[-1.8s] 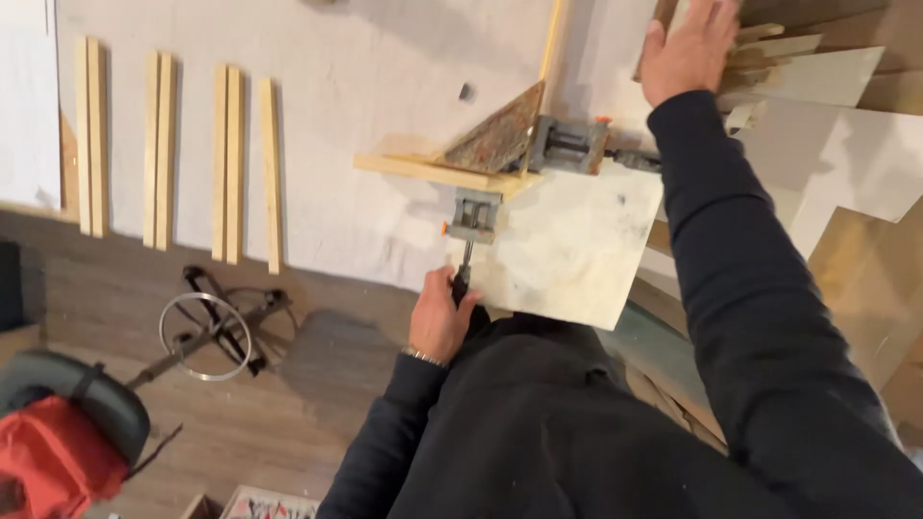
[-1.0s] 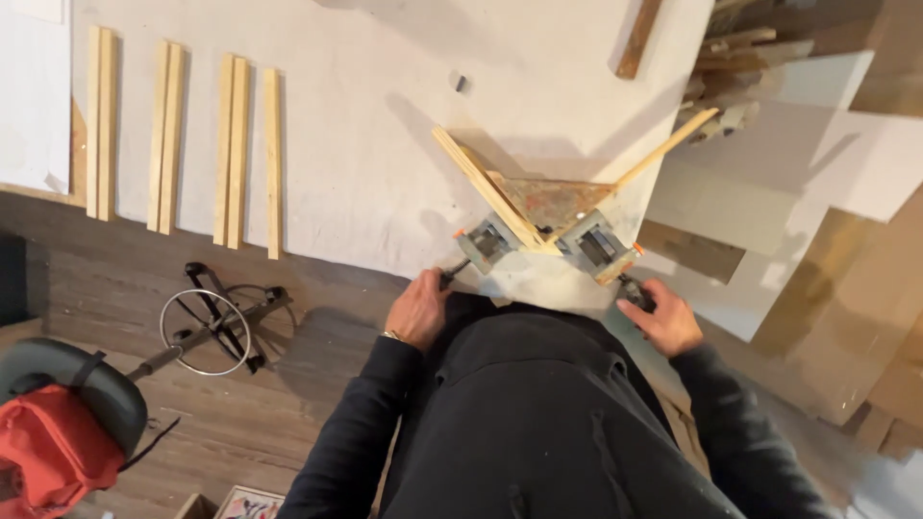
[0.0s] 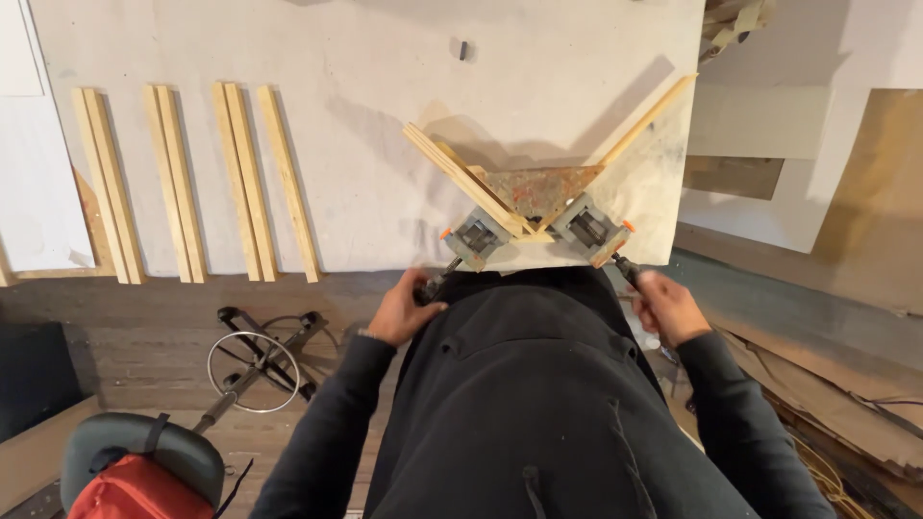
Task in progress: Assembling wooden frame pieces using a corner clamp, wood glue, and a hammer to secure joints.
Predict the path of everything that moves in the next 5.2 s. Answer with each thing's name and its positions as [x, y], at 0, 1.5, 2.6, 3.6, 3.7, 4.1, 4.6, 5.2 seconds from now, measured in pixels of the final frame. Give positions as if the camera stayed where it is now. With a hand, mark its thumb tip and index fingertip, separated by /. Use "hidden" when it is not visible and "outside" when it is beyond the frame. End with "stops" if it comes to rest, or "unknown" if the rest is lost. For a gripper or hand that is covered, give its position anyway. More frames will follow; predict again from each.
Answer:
gray corner clamp: [531, 219] [529, 185] [531, 177] [535, 166] stops
paint-stained trapezoid block: [535, 189] [535, 189] [520, 78] [544, 66] stops
L-shaped wooden frame piece: [617, 150] [617, 150] [617, 150] [645, 110] [632, 127] [625, 139] [613, 147] [482, 212]
left hand: [443, 308]/[433, 283] [512, 210]/[460, 165] [498, 207]/[467, 173] [522, 218]/[502, 177] [516, 229]/[507, 213] [479, 257]/[482, 240] [473, 267]/[474, 247] [463, 265]/[463, 242]
right hand: [646, 276]/[632, 292] [545, 199]/[582, 148] [542, 128]/[540, 52] [572, 166]/[561, 157] [547, 189]/[534, 181] [618, 138]/[592, 134] [688, 126]/[585, 131] [485, 248]/[471, 231]

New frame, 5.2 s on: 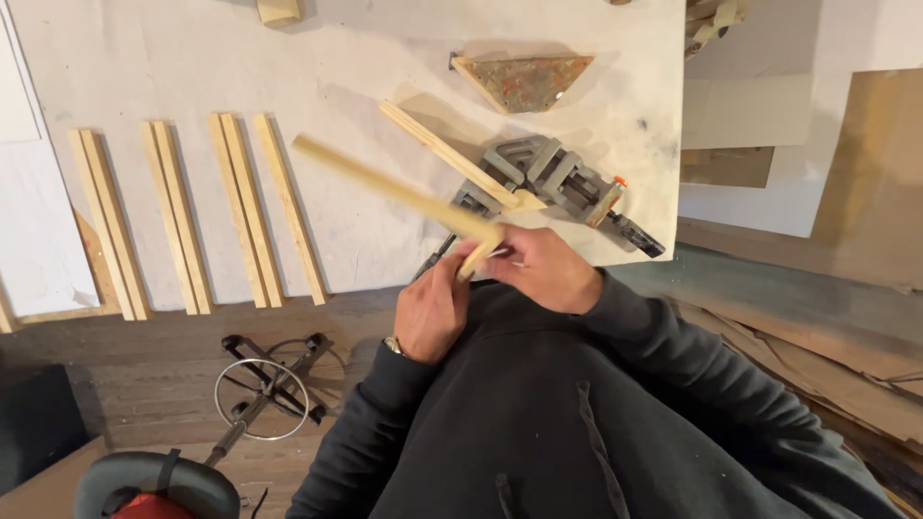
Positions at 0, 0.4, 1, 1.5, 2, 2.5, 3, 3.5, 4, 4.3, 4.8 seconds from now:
L-shaped wooden frame piece: [476, 234] [424, 235] [460, 212] [514, 207] [518, 220] [514, 223] [519, 209] [522, 190] [536, 422] [587, 391] [526, 362]
left hand: [464, 282]/[462, 259] [456, 273]/[446, 251] [481, 255]/[473, 248] [512, 236]/[497, 231] [521, 248]/[495, 240] [513, 250]/[491, 240] [510, 229]/[498, 233] [522, 240]/[522, 201] [580, 504]/[626, 486] [640, 450]/[665, 431] [551, 398]/[504, 414]
right hand: [483, 265]/[469, 248] [580, 129]/[574, 79] [584, 174]/[565, 153] [570, 237]/[539, 210] [582, 225]/[543, 217] [592, 249]/[581, 231] [546, 211]/[567, 168] [593, 209]/[586, 194] [568, 250]/[558, 235] [615, 347]/[553, 294] [581, 357]/[545, 298]

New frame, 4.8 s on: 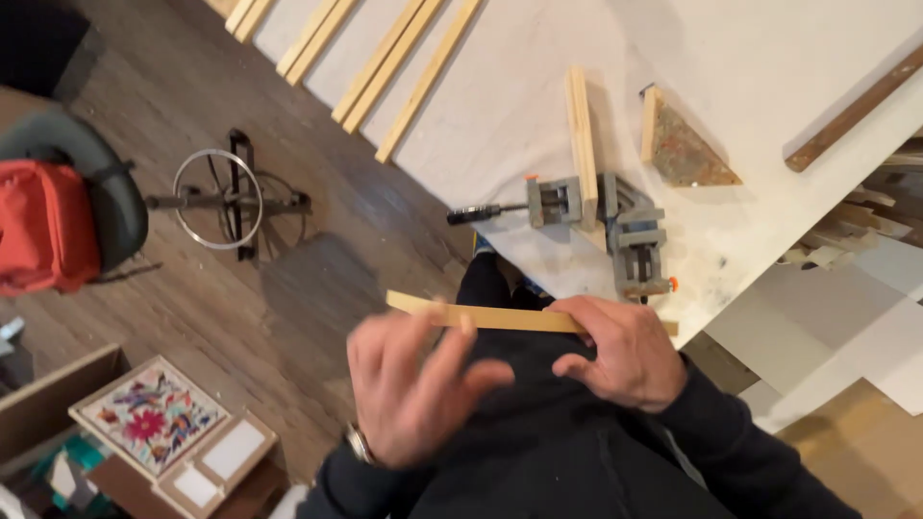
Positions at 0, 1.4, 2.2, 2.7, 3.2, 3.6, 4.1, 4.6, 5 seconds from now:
L-shaped wooden frame piece: [522, 319] [450, 123] [483, 76] [287, 89] outside outside stops
L-shaped wooden frame piece: [428, 76] [428, 76] [463, 62] [269, 81] outside outside stops
pair of wooden frame pieces: [317, 37] [317, 37] [317, 37] [317, 37] [317, 37] [317, 37] [317, 37] outside outside
pair of wooden frame pieces: [249, 19] [249, 19] [249, 19] [249, 19] [249, 19] outside outside outside outside
left hand: [512, 361]/[474, 331] [390, 187]/[387, 159] [432, 148]/[423, 109] [258, 163]/[240, 139] outside [300, 28]/outside outside [353, 67]/[354, 32] [319, 27]/[316, 2]
right hand: [547, 367]/[556, 307] [425, 207]/[438, 160] [458, 246]/[467, 219] [472, 241]/[478, 216] [425, 189]/[443, 177] [405, 178]/[425, 167] [392, 174]/[411, 161] [395, 177]/[414, 163] [411, 187]/[431, 173]

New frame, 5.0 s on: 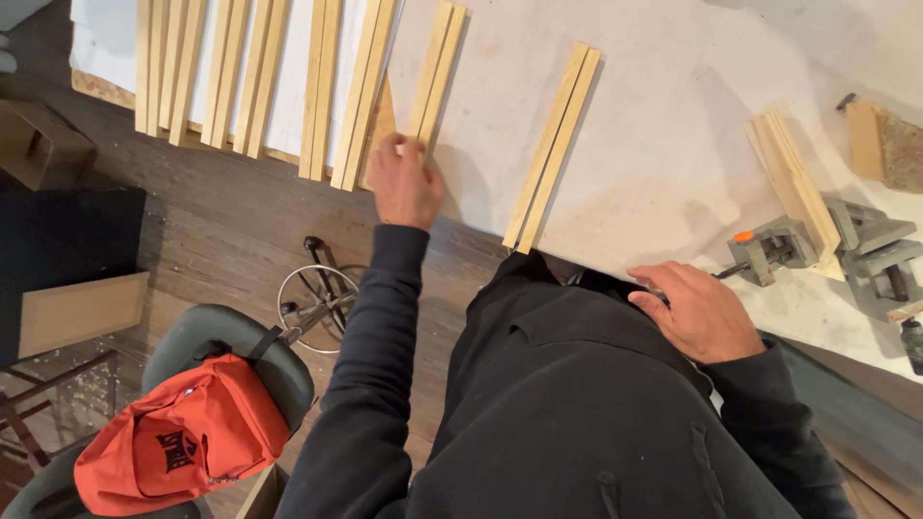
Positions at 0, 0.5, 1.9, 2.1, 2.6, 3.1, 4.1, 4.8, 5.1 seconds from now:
pair of wooden frame pieces: [552, 147] [529, 103] [493, 120] stops
pair of wooden frame pieces: [436, 81] [434, 105] stops
pair of L-shaped wooden frame pieces: [150, 66] [150, 66] outside outside outside [58, 132] [764, 201] [900, 262] [896, 261]
left hand: [425, 167]/[419, 148] [496, 196]/[499, 169] [177, 86]/[159, 66] [172, 89]/[153, 71] [152, 96]/[126, 84] [105, 227]/[82, 205] [593, 131]/[587, 126] [681, 224]/[681, 222] [681, 222]/[683, 218]
right hand: [634, 297]/[638, 272] [642, 295]/[646, 271] [620, 295]/[628, 290] [612, 292]/[624, 288] [618, 298]/[630, 295] [614, 283]/[625, 275] [809, 374]/[805, 373] [824, 370]/[796, 358] [823, 367]/[789, 375]

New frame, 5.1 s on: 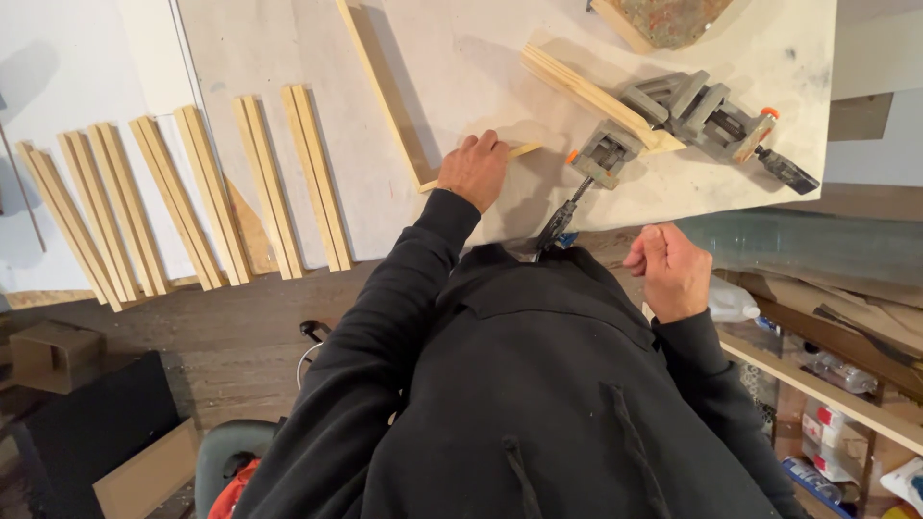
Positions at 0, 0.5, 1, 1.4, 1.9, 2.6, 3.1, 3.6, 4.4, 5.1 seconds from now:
pair of L-shaped wooden frame pieces: [415, 159] [422, 174] [411, 170] [474, 260] [476, 271] [477, 272] [477, 276] [491, 201] [472, 275] [456, 263]
left hand: [498, 163]/[498, 159] [385, 84]/[360, 73] [438, 120]/[441, 81] [499, 252]/[520, 236] [496, 245]/[515, 250] [501, 251]/[517, 261] [432, 257]/[427, 205] [500, 224]/[480, 188] [489, 277]/[510, 275] [477, 268]/[482, 259]
right hand: [648, 228]/[635, 249] [623, 231]/[618, 259] [631, 196]/[625, 200] [559, 181]/[565, 157] [551, 190]/[562, 154] [553, 204]/[558, 149] [566, 206]/[556, 134] [511, 182]/[520, 111] [504, 199]/[500, 188] [490, 203]/[480, 174]

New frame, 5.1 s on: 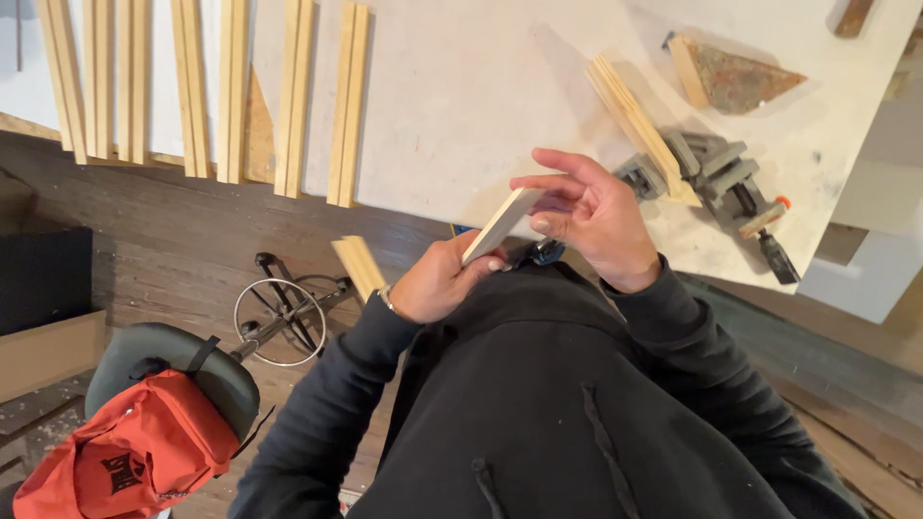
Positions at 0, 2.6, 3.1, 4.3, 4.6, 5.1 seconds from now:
pair of L-shaped wooden frame pieces: [479, 248] [355, 202] stops
white wood glue bottle: hidden [882, 237] [850, 233] [833, 251] [832, 258] [826, 252]
left hand: [495, 261]/[501, 254] [499, 206]/[491, 195] [505, 203]/[494, 198] [503, 212]/[494, 209] stops
right hand: [540, 203]/[538, 171] outside outside [892, 300]/[884, 201] [909, 310]/[899, 213] [903, 311]/[888, 227]

